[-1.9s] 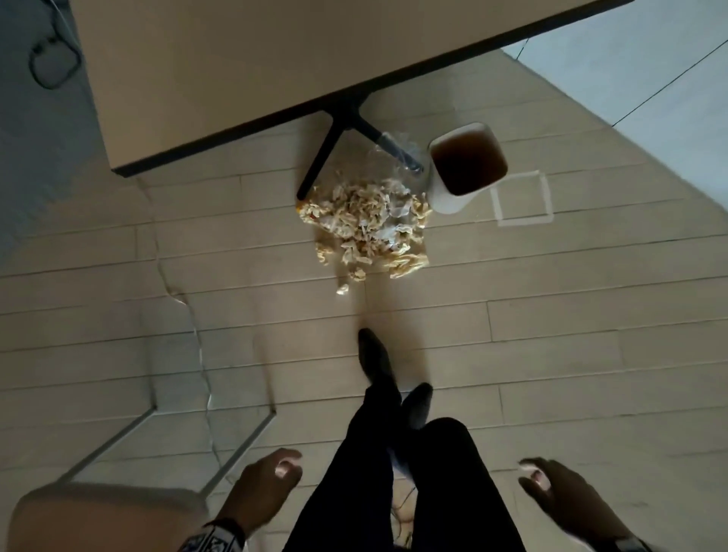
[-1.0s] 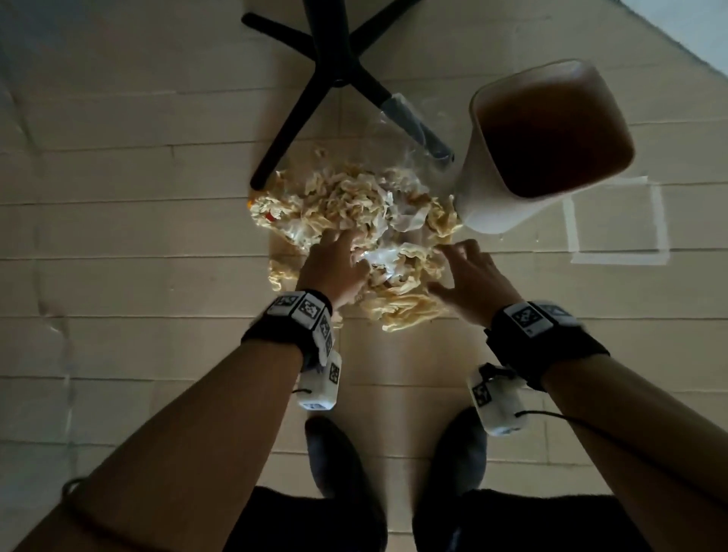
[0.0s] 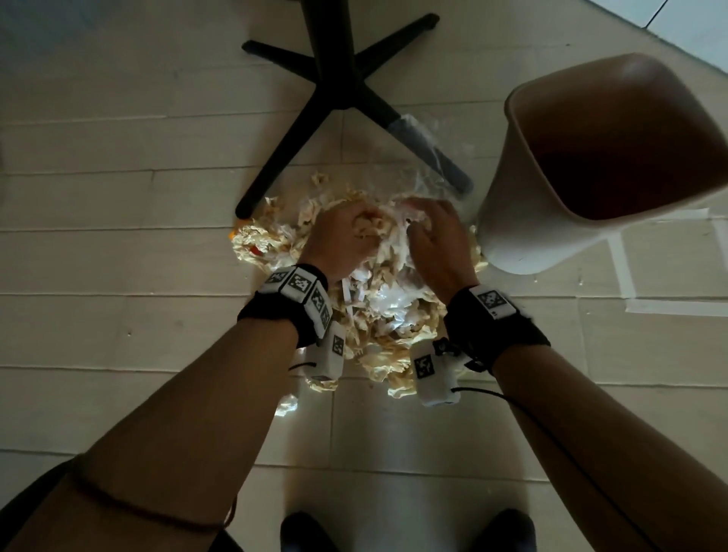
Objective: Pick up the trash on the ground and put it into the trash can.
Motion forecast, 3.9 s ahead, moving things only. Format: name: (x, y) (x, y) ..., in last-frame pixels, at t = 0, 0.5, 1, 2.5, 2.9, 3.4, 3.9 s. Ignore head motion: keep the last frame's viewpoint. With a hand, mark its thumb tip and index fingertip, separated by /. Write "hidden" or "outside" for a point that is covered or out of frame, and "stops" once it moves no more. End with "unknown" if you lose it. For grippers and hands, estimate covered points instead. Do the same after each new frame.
wad of crumpled tissues: (384, 230) (403, 218) (400, 229) (437, 234) (522, 152) (631, 131) hidden
crumpled yellowish tissues: (392, 366) (392, 366) (392, 366) (392, 366) (392, 366) (392, 366) (449, 365)
left hand: (376, 239)/(381, 218) (428, 233)/(405, 193) (405, 268)/(389, 239) (437, 266)/(414, 222) (428, 309)/(434, 296) (423, 371)/(434, 331) (419, 374)/(440, 345)
right hand: (412, 224)/(403, 200) (393, 189)/(387, 188) (397, 207)/(420, 207) (417, 226)/(427, 202) (505, 125)/(507, 121) (594, 96)/(632, 84) (559, 144)/(577, 145)

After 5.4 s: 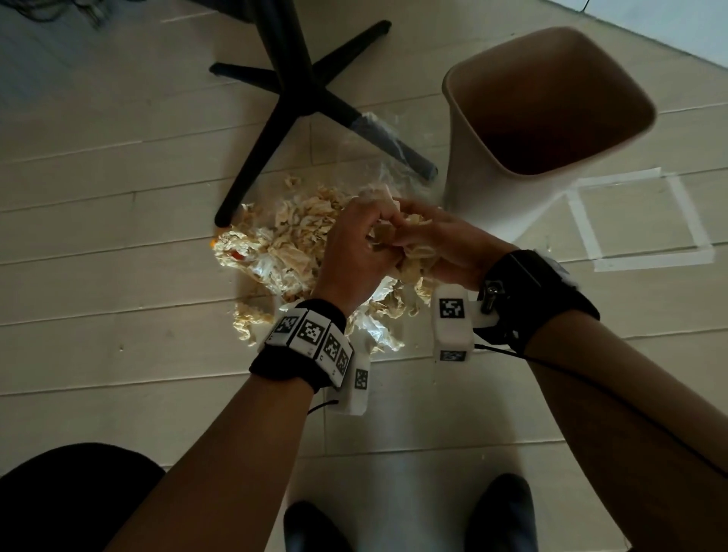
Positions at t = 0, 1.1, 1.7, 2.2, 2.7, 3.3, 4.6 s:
crumpled yellowish tissues: (398, 245) (508, 76) hidden hidden hidden hidden hidden
bunch of tissues and thin plastic: (385, 241) (385, 241) (397, 263) (382, 257) (363, 225) (399, 233) (436, 187)
left hand: (406, 244)/(400, 225) (386, 300)/(384, 256) (375, 304)/(382, 270) (366, 289)/(360, 284) (374, 249)/(371, 244) (406, 252)/(399, 214) (371, 324)/(382, 298)
right hand: (381, 246)/(371, 216) (504, 69)/(482, 66) (486, 101)/(499, 103) (411, 95)/(406, 79) (345, 228)/(359, 245) (386, 242)/(380, 240) (424, 172)/(416, 169)

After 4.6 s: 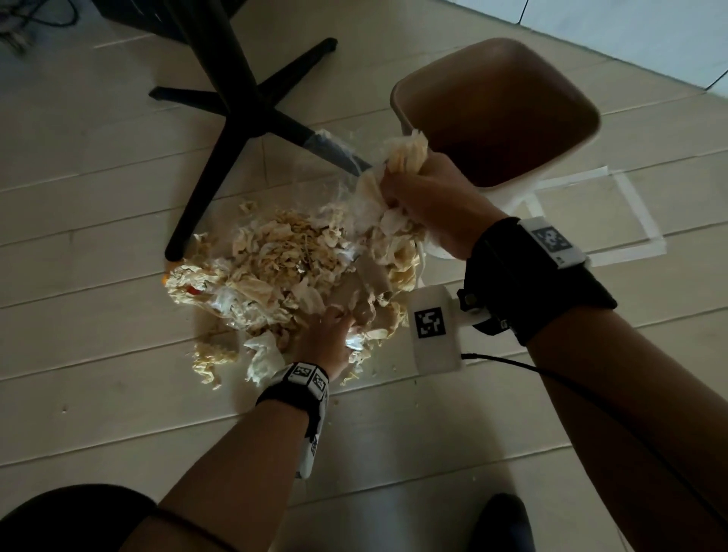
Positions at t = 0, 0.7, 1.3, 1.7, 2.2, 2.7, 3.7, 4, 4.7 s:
bunch of tissues and thin plastic: (392, 205) (472, 108) (538, 85) (527, 144) hidden hidden hidden hidden hidden
clump of crumpled paper scraps: (313, 296) (341, 271) (486, 42) (523, 31) (483, 172) stops
tissues with red wrapper: hidden hidden hidden hidden hidden hidden (299, 267) (299, 267) (309, 286)
cardboard tube with tissue: hidden hidden (369, 289) (369, 289) (369, 289) (369, 289) (369, 289) (356, 293) (363, 309)
left hand: (344, 349)/(352, 319) (341, 268)/(344, 260) outside (536, 32)/outside (513, 146)/(517, 111) (396, 115)/(411, 98) (276, 310)/(279, 275) (282, 301)/(283, 275) (325, 317)/(307, 292)
right hand: (379, 189)/(371, 187) (456, 100)/(452, 83) (510, 67)/(510, 64) (508, 115)/(519, 52) (597, 63)/(585, 40) (442, 75)/(418, 51) (357, 287)/(356, 271) (361, 313)/(371, 266) (360, 335)/(374, 302)

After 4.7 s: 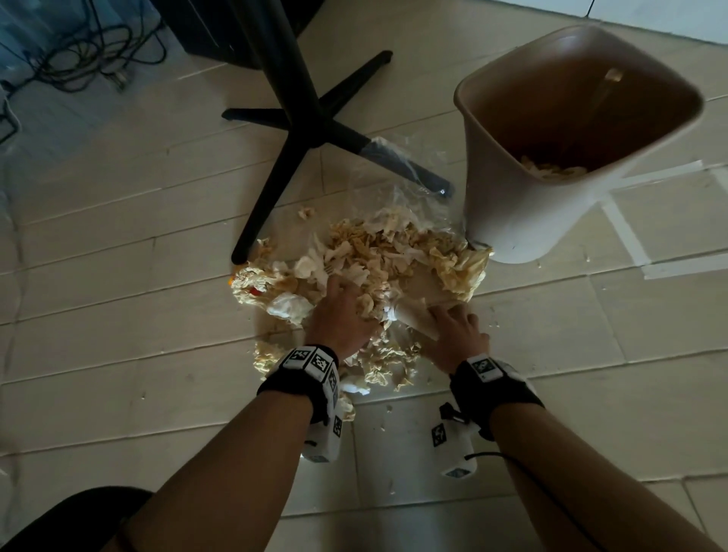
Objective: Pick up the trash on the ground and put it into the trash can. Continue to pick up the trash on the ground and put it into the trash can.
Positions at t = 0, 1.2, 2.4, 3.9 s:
tissues with red wrapper: (364, 290) (410, 291) (339, 263) outside
cardboard tube with tissue: (416, 316) hidden hidden (558, 191)
left hand: (379, 322)/(361, 297) (427, 303)/(417, 278) (335, 268)/(328, 242) outside
right hand: (414, 343)/(428, 310) (421, 266)/(403, 285) (359, 363)/(390, 313) (561, 93)/(515, 132)

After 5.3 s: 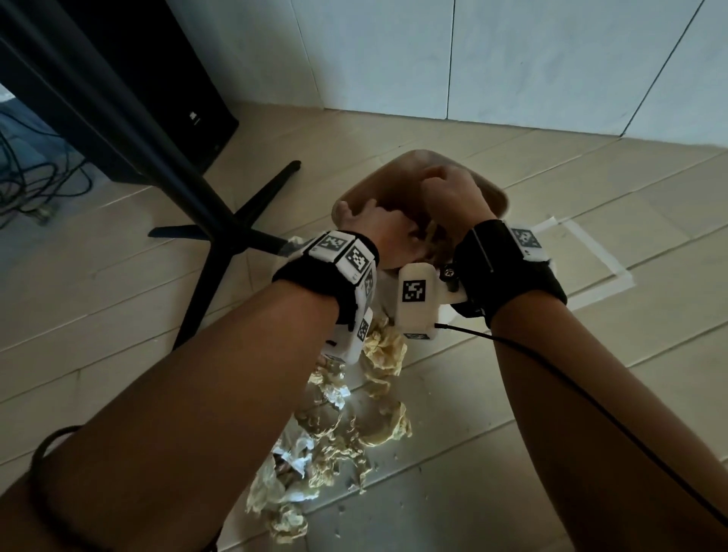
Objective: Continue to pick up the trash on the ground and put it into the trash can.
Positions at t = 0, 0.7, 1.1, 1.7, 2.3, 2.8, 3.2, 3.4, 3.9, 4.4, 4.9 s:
bunch of white and beige tissue scraps: (328, 453) (328, 453) (306, 463) (321, 459) (335, 443) (339, 443) (345, 437) (352, 437) (285, 444) (311, 449) (299, 462)
left hand: (427, 243)/(415, 251) (285, 371)/(287, 358) (302, 497)/(298, 431) (311, 457)/(314, 432) (339, 432)/(313, 383) (234, 480)/(209, 452) (242, 462)/(235, 436) (265, 452)/(271, 403) (264, 454)/(271, 440) (314, 531)/(296, 510) (310, 453)/(293, 446)
right hand: (427, 184)/(417, 178) (307, 347)/(304, 329) (332, 472)/(307, 419) (332, 442)/(320, 427) (323, 417)/(321, 417) (323, 429)/(337, 418) (348, 417)/(344, 407) (347, 419)/(352, 412) (300, 450)/(293, 424) (317, 441)/(315, 423) (286, 443)/(306, 453)

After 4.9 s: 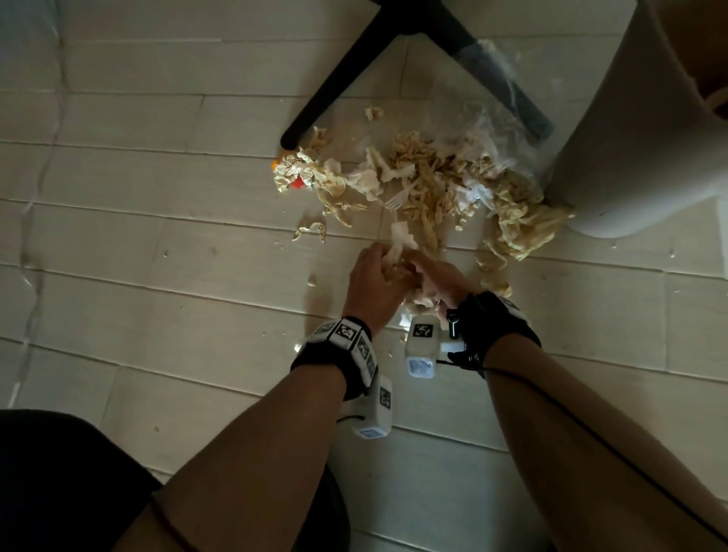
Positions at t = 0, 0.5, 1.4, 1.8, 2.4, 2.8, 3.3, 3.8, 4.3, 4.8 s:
bunch of white and beige tissue scraps: (409, 273) (444, 270) (460, 270) (474, 269) (462, 272) (475, 273) (477, 284) (456, 297) (462, 304) (488, 262)
left hand: (413, 273)/(399, 258) (426, 279)/(426, 213) (354, 244)/(352, 228) (337, 249)/(334, 225) (422, 266)/(423, 262) (426, 245)/(439, 221) (433, 281)/(432, 279) (428, 342)/(433, 313) (446, 311)/(447, 303) (481, 251)/(478, 236)
right hand: (393, 252)/(397, 274) (424, 269)/(432, 270) (449, 259)/(454, 252) (465, 267)/(486, 244) (476, 281)/(478, 277) (477, 276)/(485, 269) (493, 289)/(490, 280) (458, 309)/(469, 295) (466, 289)/(461, 286) (480, 230)/(463, 246)

